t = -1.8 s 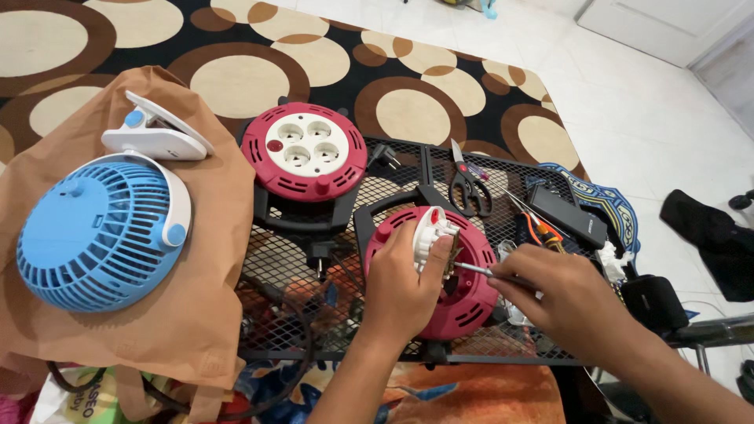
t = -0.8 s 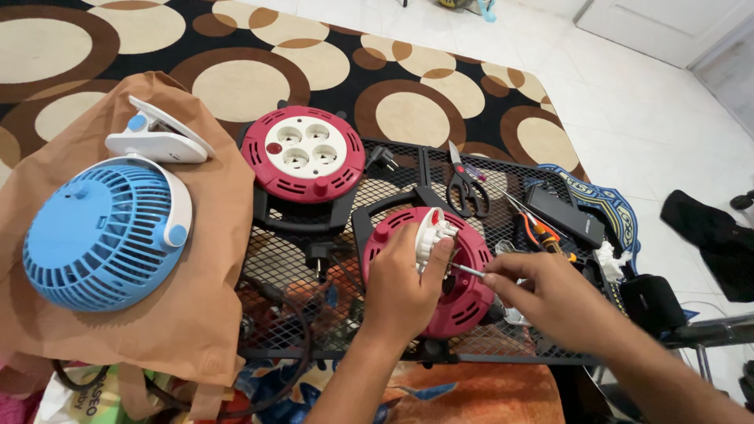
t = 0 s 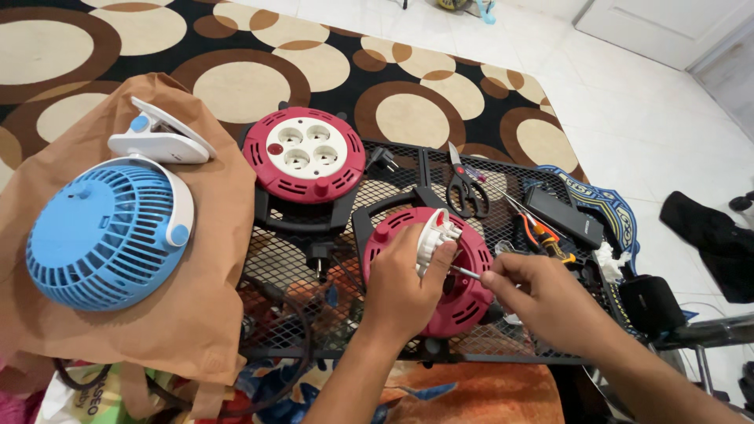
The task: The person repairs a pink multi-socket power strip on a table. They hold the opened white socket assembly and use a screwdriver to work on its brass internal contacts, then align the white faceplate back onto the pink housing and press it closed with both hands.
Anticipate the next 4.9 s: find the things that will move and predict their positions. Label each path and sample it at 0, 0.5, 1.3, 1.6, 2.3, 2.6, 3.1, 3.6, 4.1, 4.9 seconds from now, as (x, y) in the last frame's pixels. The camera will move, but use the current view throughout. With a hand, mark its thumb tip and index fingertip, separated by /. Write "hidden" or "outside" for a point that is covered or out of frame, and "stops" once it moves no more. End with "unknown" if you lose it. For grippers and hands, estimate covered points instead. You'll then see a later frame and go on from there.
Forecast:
white socket assembly with brass contacts: (437, 241) (429, 240) (423, 241) (430, 245) (410, 244) (408, 246) (408, 245) (408, 245) (412, 243) (420, 243)
slim silver screwdriver: (490, 280) (491, 271) (525, 282) (585, 286) (543, 275) (539, 279) (535, 290) stops
left hand: (452, 242)/(441, 235) (441, 238)/(433, 229) (443, 240)/(428, 233) (450, 264)/(426, 226) (428, 264)/(404, 213) (428, 266)/(402, 221) (430, 264)/(408, 225) (429, 262)/(408, 226) (433, 259)/(413, 223) (441, 259)/(420, 225)
right hand: (485, 279)/(494, 295) (490, 289)/(485, 266) (509, 296)/(519, 279) (560, 294)/(566, 284) (512, 292)/(514, 269) (510, 295)/(513, 275) (638, 313)/(640, 305) (648, 323)/(651, 317) (579, 320)/(582, 308) (506, 302)/(507, 294)

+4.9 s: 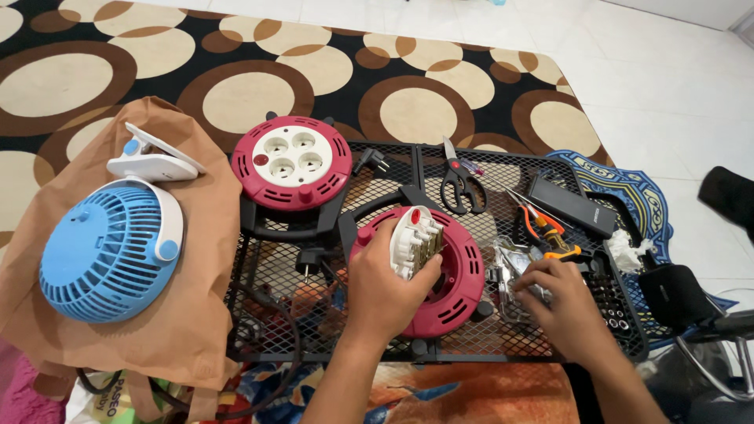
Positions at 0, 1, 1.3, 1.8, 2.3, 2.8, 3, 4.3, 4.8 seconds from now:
left hand: (437, 258)/(415, 224) (409, 237)/(401, 206) (411, 238)/(418, 222) (416, 243)/(428, 225) (420, 247)/(423, 231) (412, 255)/(413, 242) (416, 257)/(413, 244) (435, 257)/(428, 241) (432, 259)/(422, 235)
right hand: (519, 297)/(519, 289) (469, 285)/(471, 276) (440, 258)/(443, 252) (437, 247)/(441, 240) (428, 253)/(432, 245) (421, 258)/(424, 246) (423, 256)/(426, 245) (446, 254)/(452, 240) (444, 255)/(449, 244)

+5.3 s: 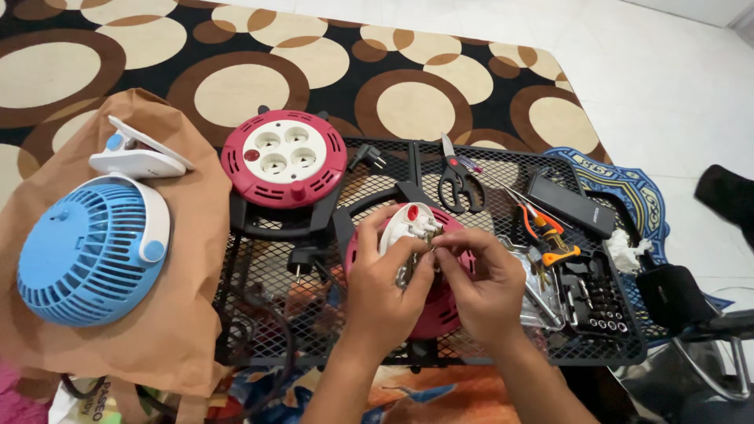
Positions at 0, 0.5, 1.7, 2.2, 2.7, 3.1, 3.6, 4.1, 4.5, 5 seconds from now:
left hand: (431, 257)/(426, 245) (410, 258)/(427, 235) (398, 245)/(410, 215) (400, 248)/(405, 211) (407, 262)/(407, 212) (409, 258)/(404, 211) (411, 253)/(408, 210) (412, 260)/(414, 212) (414, 270)/(416, 217) (411, 276)/(412, 217)
right hand: (441, 252)/(445, 240) (446, 248)/(445, 239) (430, 253)/(437, 248) (420, 263)/(427, 256) (425, 267)/(425, 253) (425, 265)/(423, 249) (428, 265)/(426, 251) (427, 270)/(427, 256) (424, 270)/(427, 261) (418, 274)/(424, 265)

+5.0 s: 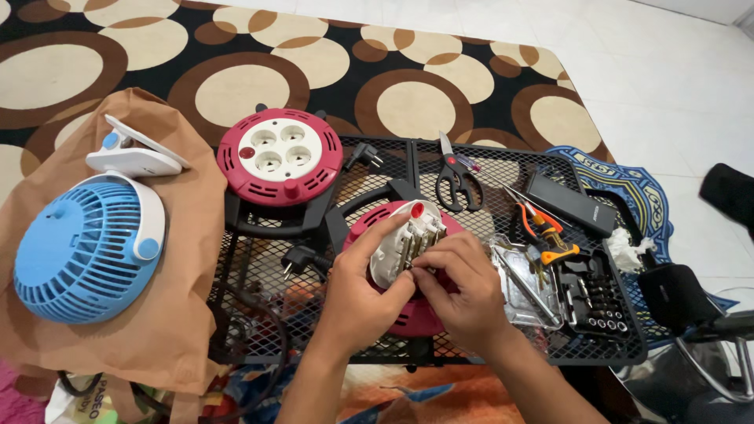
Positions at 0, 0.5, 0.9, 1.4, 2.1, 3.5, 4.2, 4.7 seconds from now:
left hand: (407, 274)/(409, 216) (404, 268)/(416, 224) (412, 272)/(422, 219) (411, 257)/(414, 214) (406, 254)/(409, 212) (409, 253)/(411, 211) (414, 258)/(405, 211) (399, 257)/(387, 213)
right hand: (415, 273)/(421, 263) (416, 272)/(422, 263) (425, 270)/(436, 251) (434, 268)/(445, 250) (436, 271)/(436, 256) (437, 268)/(437, 258) (435, 262)/(430, 252) (421, 266)/(428, 247)

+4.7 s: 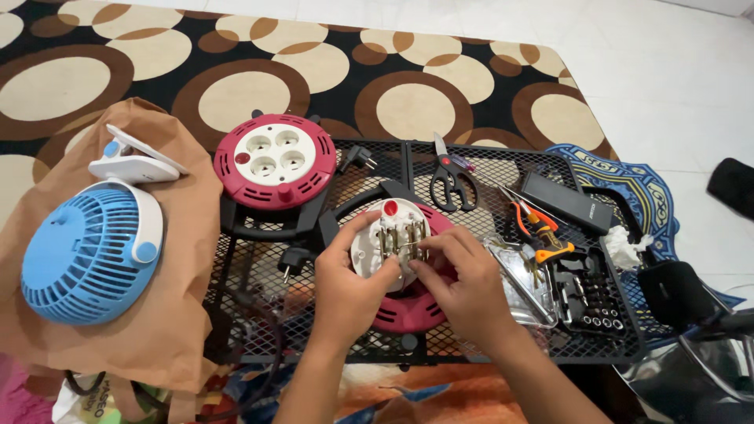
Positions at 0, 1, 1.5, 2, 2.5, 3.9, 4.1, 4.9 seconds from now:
white socket assembly with brass contacts: (391, 243) (392, 243) (399, 239) (408, 240) (409, 240) stops
slim silver screwdriver: (522, 290) (522, 290) (520, 278) (556, 305) (453, 288) (446, 283) (448, 283) (451, 285)
left hand: (395, 258)/(382, 214) (397, 259)/(386, 216) (407, 257)/(392, 213) (410, 263)/(400, 217) (412, 264)/(401, 216) (416, 266)/(408, 217) stops
right hand: (417, 266)/(424, 247) (469, 253)/(468, 238) (523, 292)/(535, 282) (534, 295)/(537, 281) (472, 302)/(470, 282) (463, 292)/(464, 277) (460, 284)/(464, 279) (464, 285)/(473, 286)

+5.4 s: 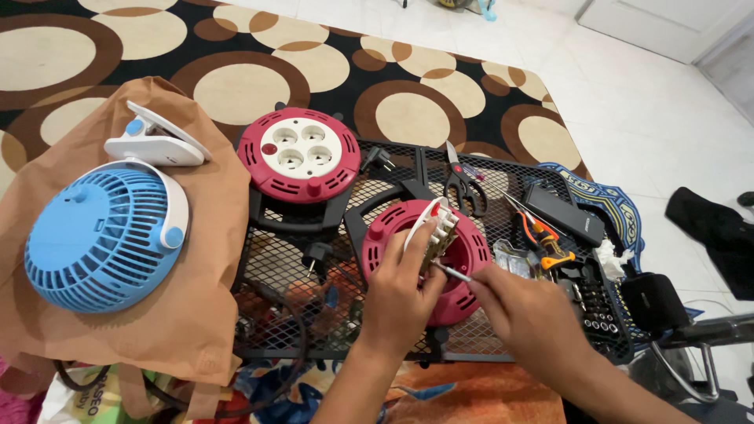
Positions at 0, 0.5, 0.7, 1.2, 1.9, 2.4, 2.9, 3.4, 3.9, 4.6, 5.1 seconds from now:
white socket assembly with brass contacts: (434, 236) (431, 236) (429, 235) (427, 235) (427, 235) (427, 235) (421, 235) stops
slim silver screwdriver: (471, 281) (470, 282) (472, 282) (470, 278) (469, 276) (470, 281) (455, 282) (476, 259) (463, 252) (457, 251) (458, 258)
left hand: (435, 269)/(434, 221) (432, 268)/(431, 219) (432, 268)/(426, 218) (431, 266)/(426, 217) (432, 266)/(425, 215) (433, 267)/(425, 216) (425, 266)/(417, 218) (421, 256)/(402, 210) (427, 261)/(411, 211) (428, 259)/(407, 209) (429, 254)/(409, 211)
right hand: (475, 283)/(479, 281) (474, 283)/(480, 282) (468, 286)/(471, 285) (465, 284)/(468, 276) (467, 288)/(471, 275) (463, 293)/(463, 276) (452, 291)/(450, 277) (459, 270)/(464, 255) (447, 253)/(454, 238) (445, 253)/(453, 240) (445, 259)/(454, 243)

